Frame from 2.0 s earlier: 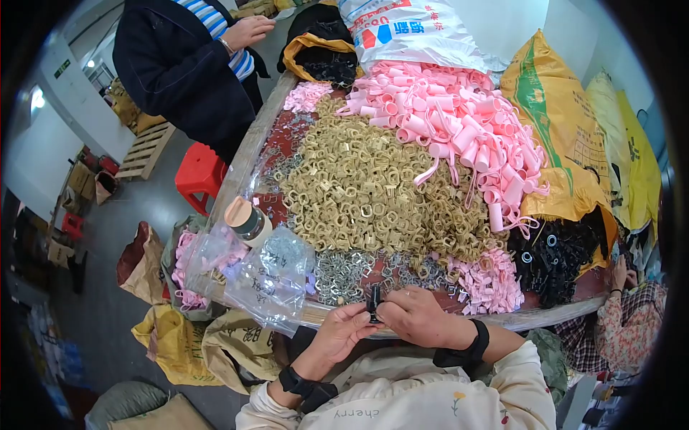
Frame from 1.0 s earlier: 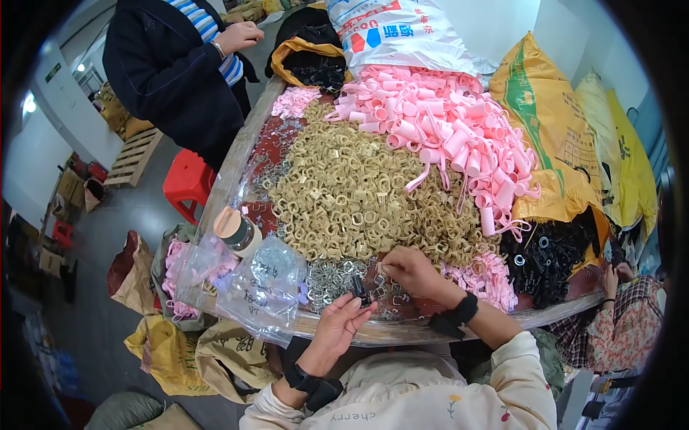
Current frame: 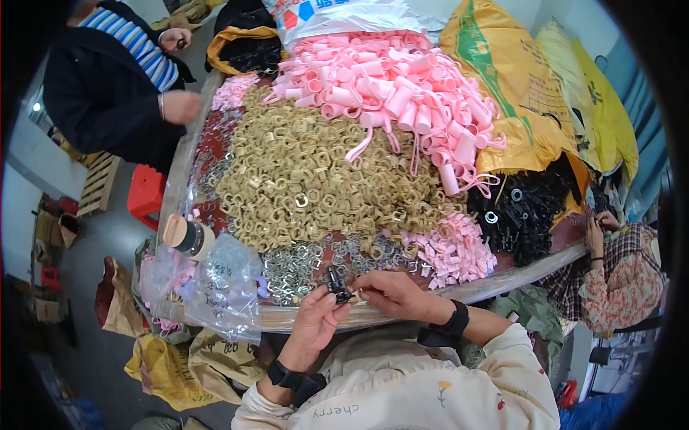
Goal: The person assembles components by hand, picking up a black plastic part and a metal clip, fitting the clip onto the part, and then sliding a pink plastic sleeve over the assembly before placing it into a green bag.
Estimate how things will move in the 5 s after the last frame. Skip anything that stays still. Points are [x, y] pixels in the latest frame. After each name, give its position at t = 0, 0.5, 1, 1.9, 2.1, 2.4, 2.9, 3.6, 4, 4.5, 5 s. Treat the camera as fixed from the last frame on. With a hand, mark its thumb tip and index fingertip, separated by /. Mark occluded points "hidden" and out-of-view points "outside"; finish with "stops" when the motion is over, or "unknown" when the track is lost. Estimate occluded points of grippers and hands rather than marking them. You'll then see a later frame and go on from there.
black plastic part: [337, 285] [356, 283] [360, 288] [260, 287] [203, 299] [91, 349] hidden [398, 280] [396, 281] [408, 272] [393, 271]
tan plastic ring: [356, 296] [368, 285] [363, 298] [262, 295] [207, 307] [94, 355] [209, 350] [397, 293] [392, 292] [389, 285] [387, 279]
small pink plastic button: hidden hidden hidden hidden hidden hidden hidden [408, 289] [401, 294] [394, 285] [387, 276]
left hand: [332, 297]/[341, 285] [350, 298]/[356, 285] [350, 301]/[359, 289] [256, 299]/[260, 283] [197, 312]/[202, 296] [86, 362]/[92, 338] unknown
right hand: [363, 296]/[363, 285] [374, 288]/[378, 285] [365, 288]/[372, 284] [428, 259]/[429, 253] [430, 260]/[431, 253] [425, 258]/[427, 252] [430, 254]/[434, 251] [414, 292]/[419, 287] [406, 299]/[412, 292] [406, 293]/[404, 276] [448, 177]/[452, 170]

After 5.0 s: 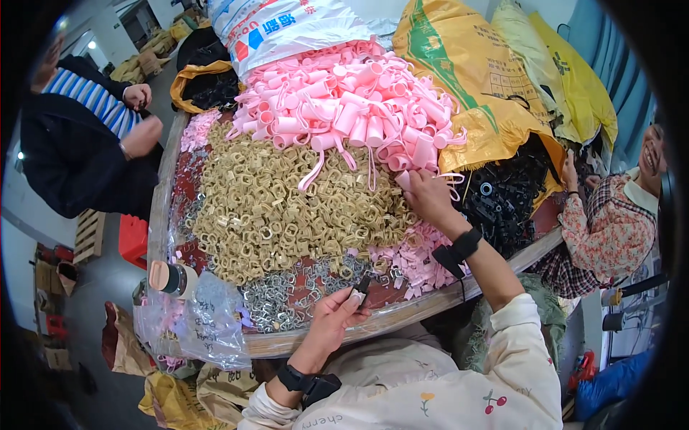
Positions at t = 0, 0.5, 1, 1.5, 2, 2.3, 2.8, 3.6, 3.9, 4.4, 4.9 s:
black plastic part: [362, 288] [361, 285] [351, 298] [352, 306] hidden hidden hidden hidden hidden hidden hidden
pink plastic sleeve: [407, 181] [382, 270] [374, 297] [378, 302] [375, 317] [387, 335] hidden hidden hidden hidden hidden
black plastic part: hidden hidden hidden hidden hidden hidden hidden [432, 268] [334, 302] [306, 305] [314, 309]
left hand: [354, 299]/[363, 293] [346, 291]/[351, 279] [349, 300]/[351, 284] [356, 311]/[359, 298] [363, 314]/[370, 304] [370, 314]/[370, 292] [374, 304]/[370, 282] [377, 310]/[384, 298] [331, 308]/[338, 297] [298, 308]/[307, 298] [325, 314]/[325, 303]
right hand: [409, 185]/[411, 177] [395, 262]/[379, 253] [383, 283]/[369, 286] [382, 285]/[366, 290] [380, 312]/[363, 297] [381, 352]/[359, 310] [522, 322]/[524, 315] [437, 285]/[437, 277] [373, 304]/[367, 299] [373, 283]/[372, 280] [367, 281]/[364, 283]

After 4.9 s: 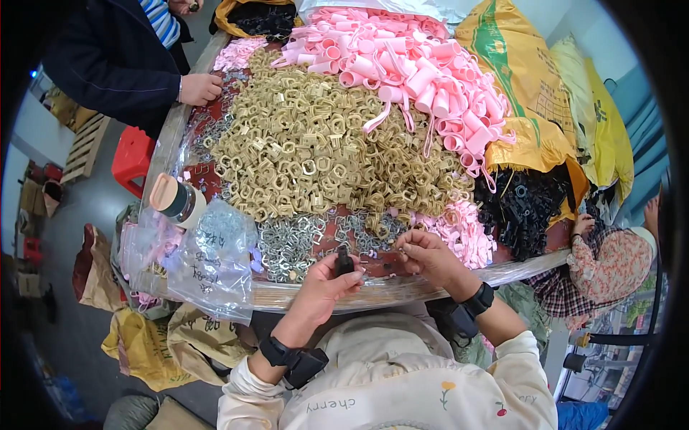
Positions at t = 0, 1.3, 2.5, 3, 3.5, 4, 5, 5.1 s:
black plastic part: [343, 263] [349, 270] [320, 272] [299, 267] [297, 255] [314, 260] [326, 271] [326, 272]
small metal clip: [401, 247] [363, 274] hidden hidden hidden hidden hidden hidden
metal ring clip: hidden hidden hidden hidden [315, 249] [334, 264] [334, 270] [333, 272]
left hand: [355, 272]/[355, 259] [342, 272]/[357, 258] [308, 279]/[323, 266] [286, 278]/[298, 269] [287, 265]/[298, 257] [300, 270]/[314, 260] [314, 282]/[326, 269] [314, 282]/[325, 269]
right hand: [404, 245]/[399, 247] [375, 281]/[375, 273] [333, 263]/[329, 255] [319, 238]/[325, 232] [317, 247]/[321, 262] [333, 260]/[328, 266] [338, 276]/[341, 276] [337, 276]/[342, 276]

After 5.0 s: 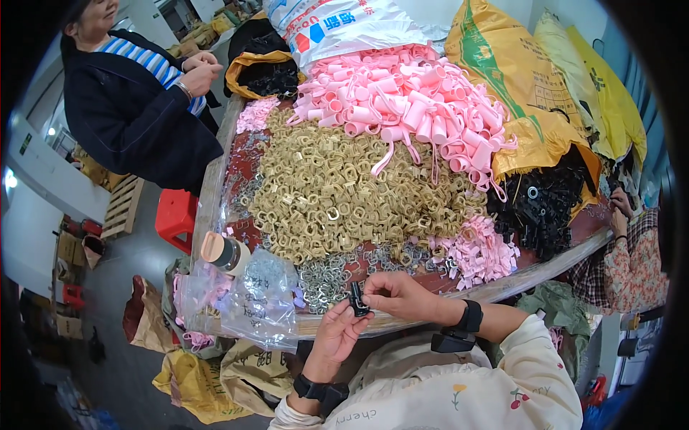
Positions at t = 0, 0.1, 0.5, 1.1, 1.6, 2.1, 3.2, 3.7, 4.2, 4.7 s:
black plastic part: [357, 300] [358, 300] [353, 301] [355, 301] [365, 300] [375, 292] [393, 295] [388, 292] [387, 288] [405, 285]
tan plastic ring: hidden hidden hidden hidden hidden hidden [391, 299] [388, 296] [387, 293] [406, 291]
small pink plastic button: hidden hidden hidden hidden hidden hidden hidden hidden [457, 237] [415, 283]
left hand: [348, 310]/[358, 298] [348, 310]/[358, 298] [345, 310]/[353, 300] [345, 312]/[354, 305] [358, 311]/[365, 301] [367, 303]/[375, 293] [383, 303]/[390, 296] [382, 297]/[389, 291] [380, 295]/[387, 290] [397, 295]/[403, 285]
right hand: [366, 302]/[369, 302] [366, 302]/[371, 302] [362, 306]/[366, 301] [367, 311]/[371, 307] [403, 298]/[406, 288] [442, 254]/[445, 252] [394, 295]/[401, 293] [448, 247]/[453, 243] [459, 241]/[461, 237] [420, 281]/[414, 275]

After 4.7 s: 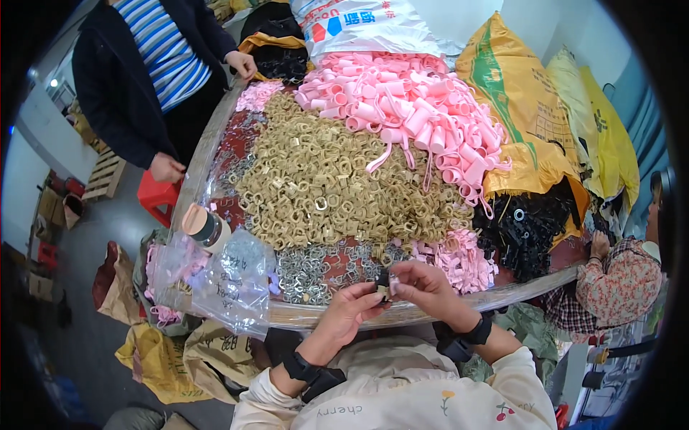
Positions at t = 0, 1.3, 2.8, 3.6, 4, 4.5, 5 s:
black plastic part: [383, 285] [371, 294] hidden hidden hidden hidden hidden
tan plastic ring: [383, 291] [366, 300] hidden hidden hidden hidden hidden
small pink plastic button: [394, 284] [364, 296] hidden hidden hidden hidden hidden
pink plastic sleeve: hidden [466, 188] [397, 306] [415, 325] hidden hidden hidden
left hand: [374, 294]/[381, 286] [362, 296]/[371, 292] [383, 303]/[387, 292] [393, 312]/[391, 289] [388, 297]/[385, 282] [379, 298]/[383, 288] [388, 297]/[398, 293]
right hand: [400, 283]/[394, 277] [466, 197]/[471, 182] [404, 286]/[390, 281] [411, 340]/[397, 307] [509, 338]/[514, 331] [488, 255]/[494, 245] [439, 290]/[440, 276]

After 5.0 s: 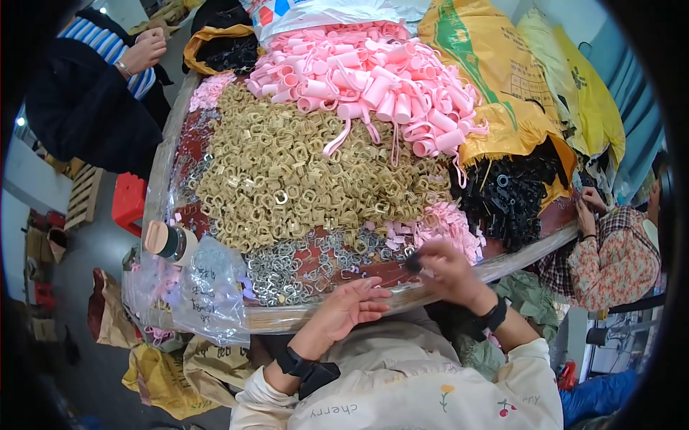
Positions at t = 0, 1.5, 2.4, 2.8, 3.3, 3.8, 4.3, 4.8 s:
black plastic part: [413, 262] [315, 297] [329, 282] [333, 291] [335, 303] [304, 289] [299, 288] [309, 280]
small metal clip: hidden [334, 291] [347, 278] hidden hidden hidden hidden hidden
left hand: [368, 287]/[380, 280] [335, 294]/[332, 293] [331, 283]/[338, 271] [324, 296]/[334, 278] [330, 303]/[339, 289] [299, 302]/[308, 289] [293, 300]/[301, 290] [300, 293]/[310, 281]
right hand: [424, 273]/[423, 259] [336, 288]/[338, 294] [353, 282]/[354, 279] [346, 296]/[342, 292] [345, 303]/[343, 299] [319, 278]/[314, 274] [322, 269]/[311, 265] [330, 284]/[320, 277]

